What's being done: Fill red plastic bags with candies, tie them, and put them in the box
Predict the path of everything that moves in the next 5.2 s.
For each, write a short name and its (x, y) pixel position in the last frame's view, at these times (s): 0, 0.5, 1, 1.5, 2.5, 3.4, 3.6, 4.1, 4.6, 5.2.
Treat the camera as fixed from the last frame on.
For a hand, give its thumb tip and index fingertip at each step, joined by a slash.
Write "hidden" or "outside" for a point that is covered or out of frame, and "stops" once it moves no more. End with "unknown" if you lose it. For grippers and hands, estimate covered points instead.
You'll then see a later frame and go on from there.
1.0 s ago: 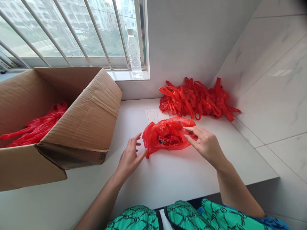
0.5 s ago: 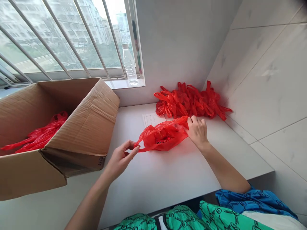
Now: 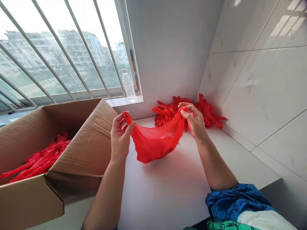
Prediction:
red plastic bag of candies: (155, 142) (154, 147) (155, 146) (156, 147) (156, 153) (158, 154) stops
left hand: (135, 123)/(127, 114) (142, 127)/(152, 127) (153, 135)/(150, 128) (155, 136)/(155, 133) (140, 144)/(137, 139) (154, 149)/(153, 142) (154, 149)/(153, 143) stops
right hand: (183, 112)/(183, 112) (150, 137)/(151, 119) (160, 123)/(154, 126) (156, 135)/(156, 132) (176, 155)/(174, 139) (155, 150)/(154, 139) (155, 150)/(154, 140) unknown

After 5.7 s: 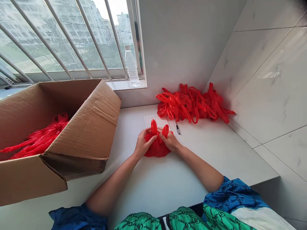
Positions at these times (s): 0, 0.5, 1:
left hand: (155, 136)/(154, 131) (154, 139)/(153, 131) (157, 145)/(157, 133)
right hand: (160, 134)/(155, 128) (160, 143)/(159, 128) (156, 145)/(155, 132)

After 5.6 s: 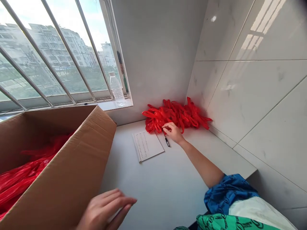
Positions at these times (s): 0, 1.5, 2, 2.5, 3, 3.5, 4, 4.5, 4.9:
red plastic bag of candies: (154, 126) (147, 148) (148, 159) (149, 160) (149, 154) (151, 153) (148, 164) (148, 165) (153, 163)
right hand: (164, 130)/(162, 129) (159, 150)/(159, 146) (160, 148)/(159, 146) (157, 153)/(156, 154) (158, 151)/(157, 141) (173, 137)/(174, 132) (157, 162)/(159, 162) (158, 176)/(155, 151) (160, 178)/(155, 156)

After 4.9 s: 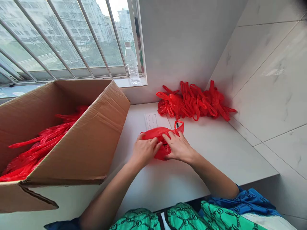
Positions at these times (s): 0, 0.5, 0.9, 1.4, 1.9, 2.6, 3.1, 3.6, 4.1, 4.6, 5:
red and white candy packet: hidden (153, 142) (155, 141) (158, 140) (160, 139) (159, 137) (159, 137) (161, 133) (161, 134) (163, 142) (159, 141)
left hand: (160, 145)/(158, 148) (151, 151)/(150, 140) (163, 144)/(160, 146) (165, 153)/(163, 142) (156, 138)/(154, 136) (153, 135)/(153, 132) (153, 135)/(151, 140) (154, 136)/(153, 144) (152, 137)/(153, 145) (161, 144)/(163, 136) (161, 143)/(159, 140)
right hand: (165, 156)/(162, 136) (172, 153)/(166, 136) (172, 137)/(171, 135) (173, 147)/(168, 139) (169, 138)/(167, 133) (166, 135)/(166, 143) (166, 135)/(165, 143) (167, 135)/(171, 144) (169, 134)/(171, 143) (161, 139)/(159, 149) (169, 132)/(164, 137)

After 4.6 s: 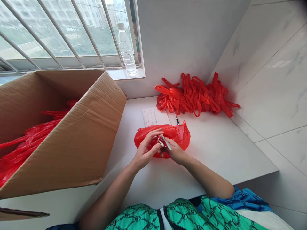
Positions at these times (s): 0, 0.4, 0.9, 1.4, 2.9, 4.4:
left hand: (161, 144)/(162, 135) (161, 142)/(158, 138) (155, 136)/(152, 140) (152, 136)/(153, 137) (155, 137)/(157, 139) (150, 135)/(150, 138)
right hand: (161, 139)/(158, 148) (169, 130)/(164, 136) (168, 132)/(168, 138) (163, 139)/(161, 138) (165, 135)/(165, 138) (166, 134)/(164, 136)

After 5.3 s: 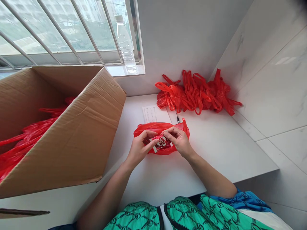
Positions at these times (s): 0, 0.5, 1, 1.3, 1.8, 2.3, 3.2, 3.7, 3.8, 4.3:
red and white candy packet: (162, 142) (160, 139) (160, 139) (161, 141) (161, 141) (163, 138) (159, 133) (160, 139) stops
left hand: (159, 141)/(157, 137) (154, 136)/(151, 140) (153, 134)/(150, 140) (153, 135)/(152, 141) (154, 136)/(152, 142) (157, 139)/(153, 145) (151, 133)/(148, 143) (153, 135)/(152, 138) (153, 136)/(152, 138) (155, 138)/(154, 140)
right hand: (165, 134)/(164, 135) (168, 132)/(168, 134) (169, 130)/(170, 135) (166, 133)/(166, 137) (166, 133)/(165, 138) (170, 129)/(168, 135) (170, 130)/(167, 139) (164, 137)/(163, 136) stops

